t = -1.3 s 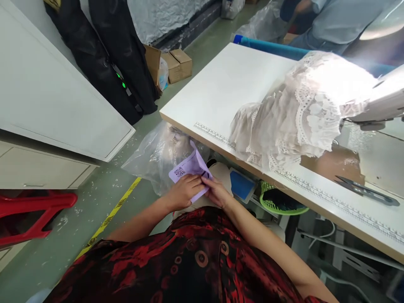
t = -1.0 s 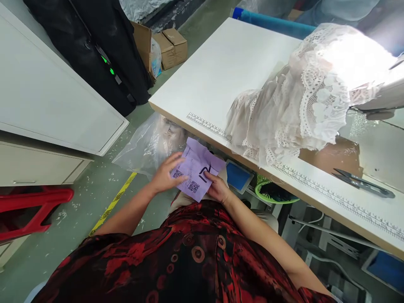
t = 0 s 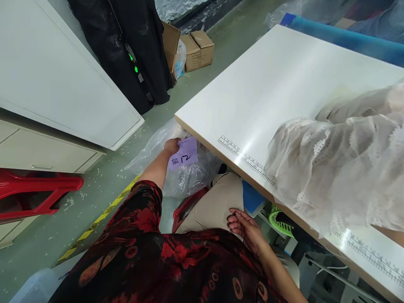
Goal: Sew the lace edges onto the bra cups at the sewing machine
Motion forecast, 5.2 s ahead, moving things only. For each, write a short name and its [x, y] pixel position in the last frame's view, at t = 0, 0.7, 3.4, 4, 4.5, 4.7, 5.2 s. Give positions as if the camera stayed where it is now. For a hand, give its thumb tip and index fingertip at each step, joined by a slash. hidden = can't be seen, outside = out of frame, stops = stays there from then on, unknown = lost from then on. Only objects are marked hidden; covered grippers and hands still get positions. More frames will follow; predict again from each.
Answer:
dark purple cloth scrap: hidden hidden outside [251, 231] [261, 70] [269, 92] [269, 92]
black smartphone: hidden hidden hidden [331, 281] [285, 272] [277, 262] [225, 222]
left hand: [182, 146]/[181, 141] [205, 167]/[202, 158] unknown

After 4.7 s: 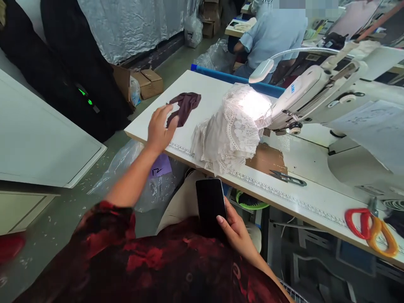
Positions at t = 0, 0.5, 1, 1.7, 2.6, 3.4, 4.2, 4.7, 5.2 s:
black smartphone: [211, 207] [179, 199] [168, 188] [168, 192] [170, 189] [166, 189] stops
left hand: [179, 123]/[176, 116] [167, 190]/[181, 189] [157, 179]/[177, 182] [157, 183]/[178, 185] [159, 189]/[179, 194] [153, 189]/[175, 191] [153, 191]/[174, 192] [155, 193]/[170, 190] [153, 193]/[170, 194]
right hand: [218, 217]/[220, 194] [186, 202]/[186, 189] [188, 196]/[186, 187] [176, 170]/[174, 175] [178, 167]/[178, 172] [190, 199]/[188, 194] [181, 206]/[178, 199] [167, 209]/[164, 199] [173, 200]/[172, 191]

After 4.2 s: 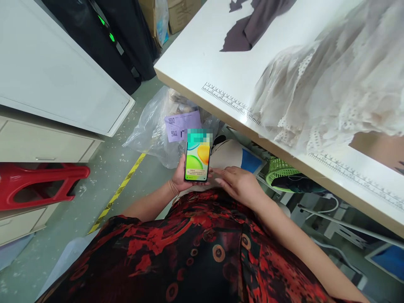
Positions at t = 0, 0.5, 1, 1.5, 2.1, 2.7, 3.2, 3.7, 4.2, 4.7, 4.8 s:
black smartphone: [198, 156] [197, 160] [197, 158] [200, 160] [192, 158] [194, 159] [198, 160] [192, 158] [188, 159] stops
left hand: [183, 155]/[207, 161] [185, 157]/[203, 158] [183, 157]/[203, 162] [186, 158]/[204, 162] [179, 157]/[199, 161] [180, 157]/[200, 158] [184, 157]/[204, 157] [178, 155]/[201, 160] [174, 156]/[198, 160] stops
right hand: [218, 179]/[212, 170] [199, 178]/[196, 166] [208, 171]/[206, 160] [198, 177]/[198, 162] [206, 177]/[204, 167] [200, 182]/[197, 171] [193, 186]/[189, 172] [197, 185]/[195, 177] stops

